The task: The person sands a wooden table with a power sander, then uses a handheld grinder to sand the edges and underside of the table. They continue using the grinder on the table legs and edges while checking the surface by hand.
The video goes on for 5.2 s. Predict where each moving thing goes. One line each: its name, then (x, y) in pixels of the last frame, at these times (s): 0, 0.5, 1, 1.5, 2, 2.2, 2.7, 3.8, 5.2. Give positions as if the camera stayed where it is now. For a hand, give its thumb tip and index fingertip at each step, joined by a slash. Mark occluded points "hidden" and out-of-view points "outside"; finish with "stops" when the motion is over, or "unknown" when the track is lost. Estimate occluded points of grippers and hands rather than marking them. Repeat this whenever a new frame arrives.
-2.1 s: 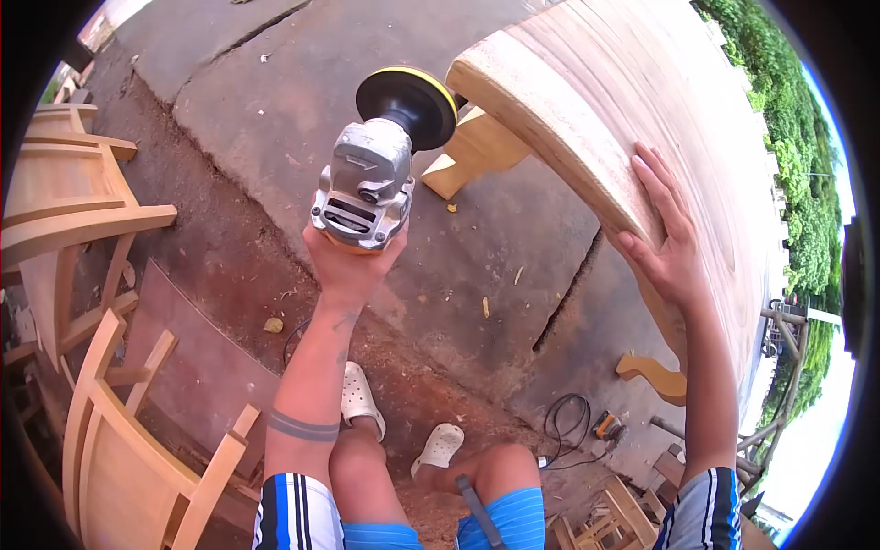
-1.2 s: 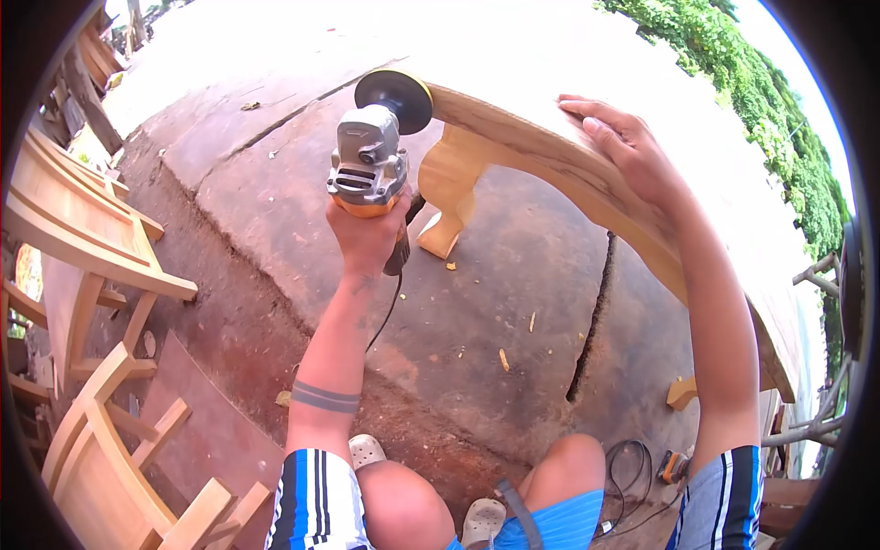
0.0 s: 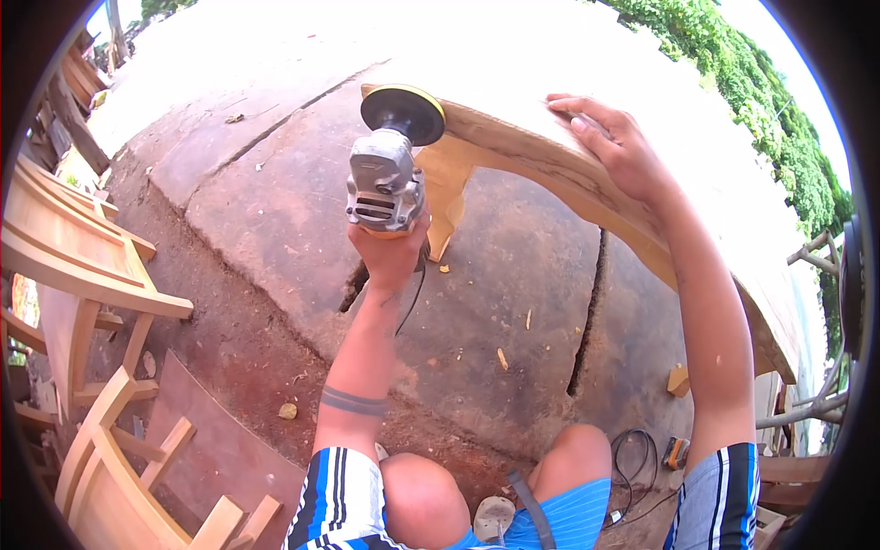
orange and silver angle grinder with sanding disc: (386, 186) (388, 194) (400, 199) (356, 182) (365, 182) (410, 199) (535, 248) (399, 205) (538, 254)
left hand: (430, 207)/(399, 183) (425, 212)/(392, 191) (430, 212)/(395, 195) (398, 190)/(374, 180) (415, 199)/(387, 187) (438, 218)/(409, 196) (532, 264)/(512, 222) (441, 216)/(419, 204) (543, 265)/(522, 232)
right hand: (575, 122)/(554, 107) (574, 120)/(553, 108) (574, 121)/(553, 107) (575, 121)/(554, 108) (575, 118)/(555, 107) (585, 107)/(563, 98) (711, 179)/(696, 168) unknown

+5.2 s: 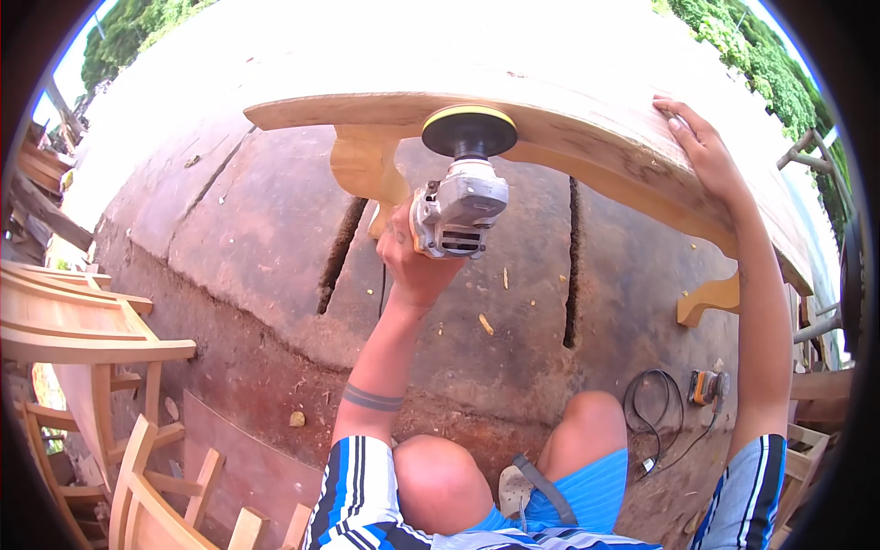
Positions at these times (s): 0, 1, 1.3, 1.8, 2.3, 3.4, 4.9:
orange and silver angle grinder with sanding disc: (454, 210) (405, 211) (397, 209) (521, 230) (351, 202) (282, 253) (263, 290)
left hand: (467, 220)/(424, 193) (443, 225)/(392, 206) (438, 225)/(392, 206) (519, 243)/(493, 210) (410, 206)/(378, 196) (310, 244)/(286, 237) (288, 285)/(266, 275)
right hand: (672, 120)/(657, 106) (672, 120)/(658, 104) (672, 118)/(659, 104) (676, 118)/(660, 104) (674, 118)/(659, 104) (610, 177)/(577, 148) (469, 130)/(405, 131)

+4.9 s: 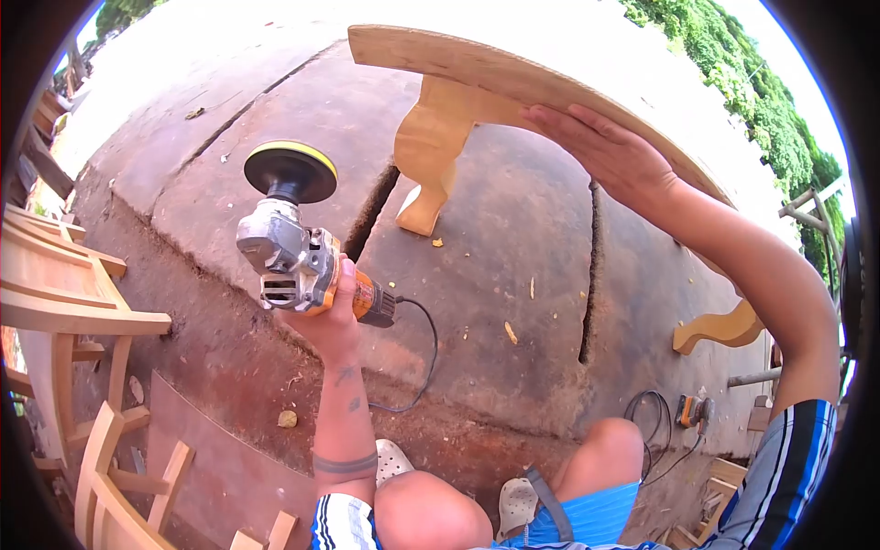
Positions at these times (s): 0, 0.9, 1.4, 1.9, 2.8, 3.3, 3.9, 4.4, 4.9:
orange and silver angle grinder with sanding disc: (303, 267) (448, 216) (440, 214) (496, 198) (488, 191) (547, 208) (456, 171) (486, 180) (556, 234)
left hand: (341, 264)/(309, 247) (475, 215)/(456, 192) (457, 189)/(445, 185) (532, 205)/(511, 188) (530, 191)/(504, 178) (588, 226)/(562, 205) (491, 163)/(463, 149) (520, 177)/(495, 160) (583, 238)/(562, 217)
right hand: (584, 137)/(527, 117) (689, 199)/(672, 158) (697, 195)/(706, 150) (696, 194)/(705, 151) (696, 194)/(706, 151) (697, 192)/(705, 152) (701, 191)/(707, 152) stops

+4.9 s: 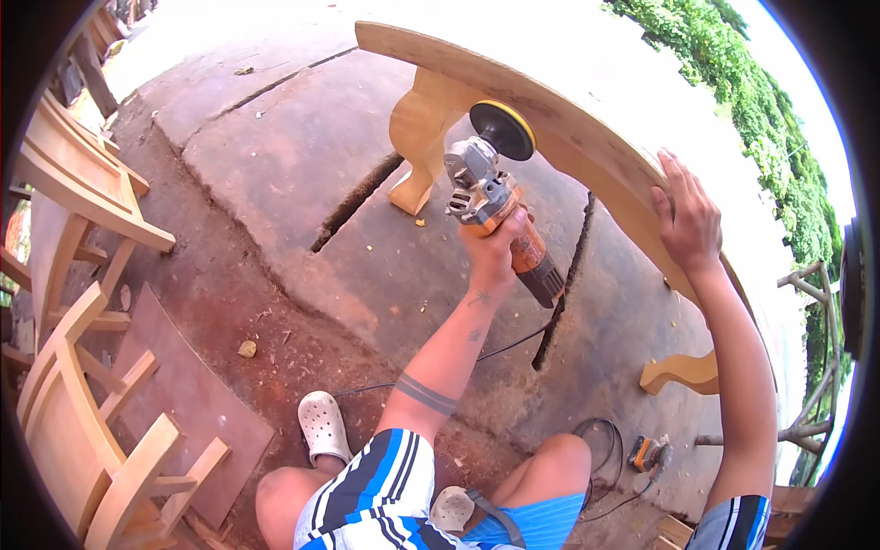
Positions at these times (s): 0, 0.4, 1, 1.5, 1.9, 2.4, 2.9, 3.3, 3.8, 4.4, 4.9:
orange and silver angle grinder with sanding disc: (492, 201) (390, 133) (498, 199) (485, 278) (366, 237) (200, 179) (246, 162) (294, 148) (380, 166) (578, 220) (614, 246)
left hand: (515, 207)/(503, 189) (407, 123)/(404, 115) (525, 206)/(514, 191) (517, 289)/(504, 268) (407, 244)/(386, 218) (239, 183)/(218, 162) (278, 171)/(257, 156) (323, 160)/(302, 144) (407, 195)/(386, 169) (571, 263)/(559, 231) (610, 286)/(597, 257)
right hand: (656, 184)/(662, 152) (655, 184)/(663, 152) (670, 175)/(668, 158) (655, 182)/(669, 160) (680, 231)/(703, 193) (428, 66)/(441, 36) (440, 65)/(441, 33) (550, 119)/(565, 79) (722, 271)/(769, 277) (542, 276)/(552, 241) (590, 290)/(600, 259)

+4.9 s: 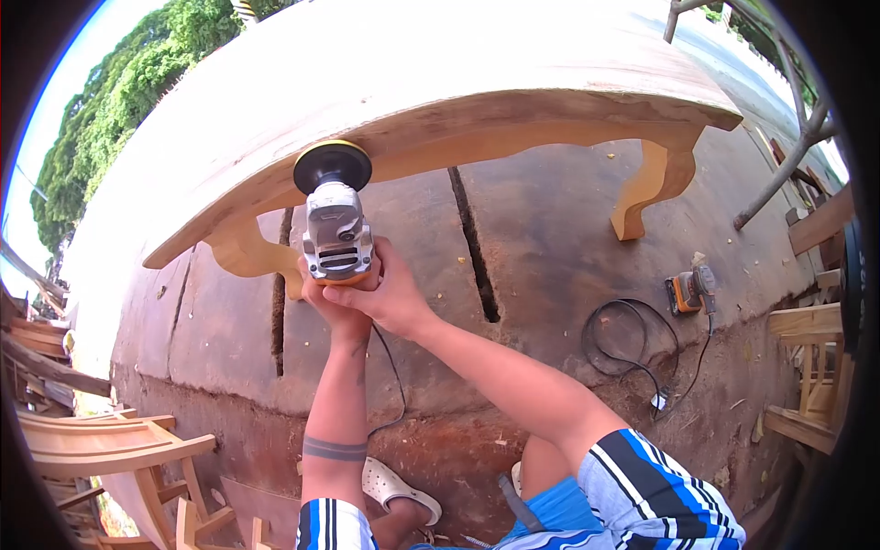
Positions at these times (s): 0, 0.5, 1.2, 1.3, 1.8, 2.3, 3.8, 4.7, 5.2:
orange and silver angle grinder with sanding disc: (337, 231) (339, 230) (533, 183) (550, 183) (412, 207) (479, 197) (431, 194) (593, 169) (418, 193)
left hand: (373, 256)/(341, 250) (320, 259)/(339, 242) (535, 217)/(508, 181) (546, 214)/(525, 179) (429, 234)/(392, 221) (486, 225)/(452, 201) (450, 231)/(416, 216) (584, 198)/(563, 164) (428, 236)/(416, 214)
right hand: (323, 296)/(353, 244) (331, 291)/(361, 234) (517, 234)/(513, 196) (533, 229)/(526, 193) (396, 273)/(401, 219) (457, 253)/(460, 207) (403, 259)/(420, 213) (579, 213)/(568, 179) (414, 265)/(440, 210)

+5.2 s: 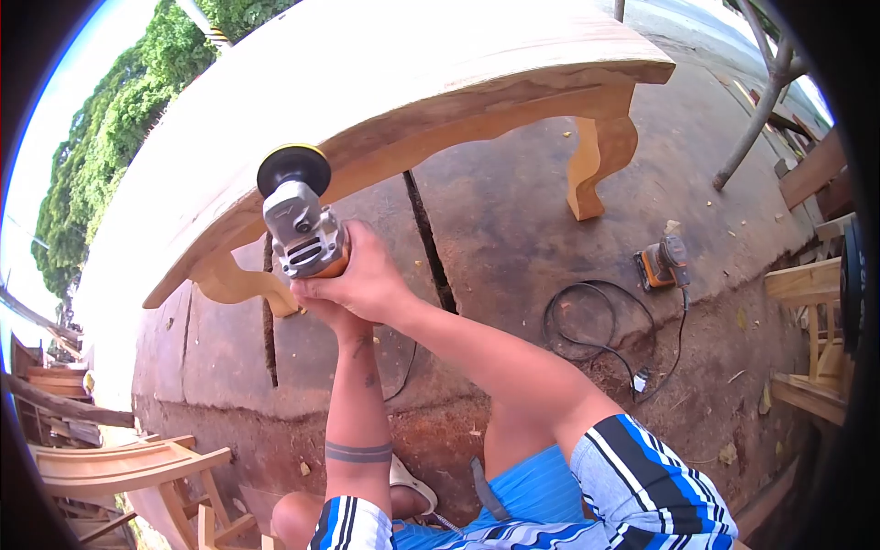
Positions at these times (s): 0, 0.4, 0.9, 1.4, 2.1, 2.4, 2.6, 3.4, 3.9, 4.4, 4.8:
orange and silver angle grinder with sanding disc: (305, 231) (241, 366) (208, 380) (175, 365) (376, 295) (428, 274) (451, 265) (452, 213) (484, 187) (436, 202) (509, 182)
left hand: (320, 263)/(313, 245) (259, 351)/(238, 351) (227, 366)/(206, 365) (195, 351)/(178, 349) (382, 320)/(360, 291) (431, 302)/(409, 272) (444, 290)/(434, 257) (436, 263)/(413, 221) (460, 236)/(443, 192) (427, 245)/(403, 204) (480, 226)/(464, 183)
right hand: (299, 291)/(331, 238) (475, 95)/(549, 80) (580, 72)/(613, 76) (587, 79)/(586, 84) (535, 367)/(556, 348) (368, 330)/(416, 305) (394, 288)/(431, 268) (433, 247)/(436, 212) (472, 211)/(470, 178) (424, 236)/(425, 195) (502, 202)/(494, 171)

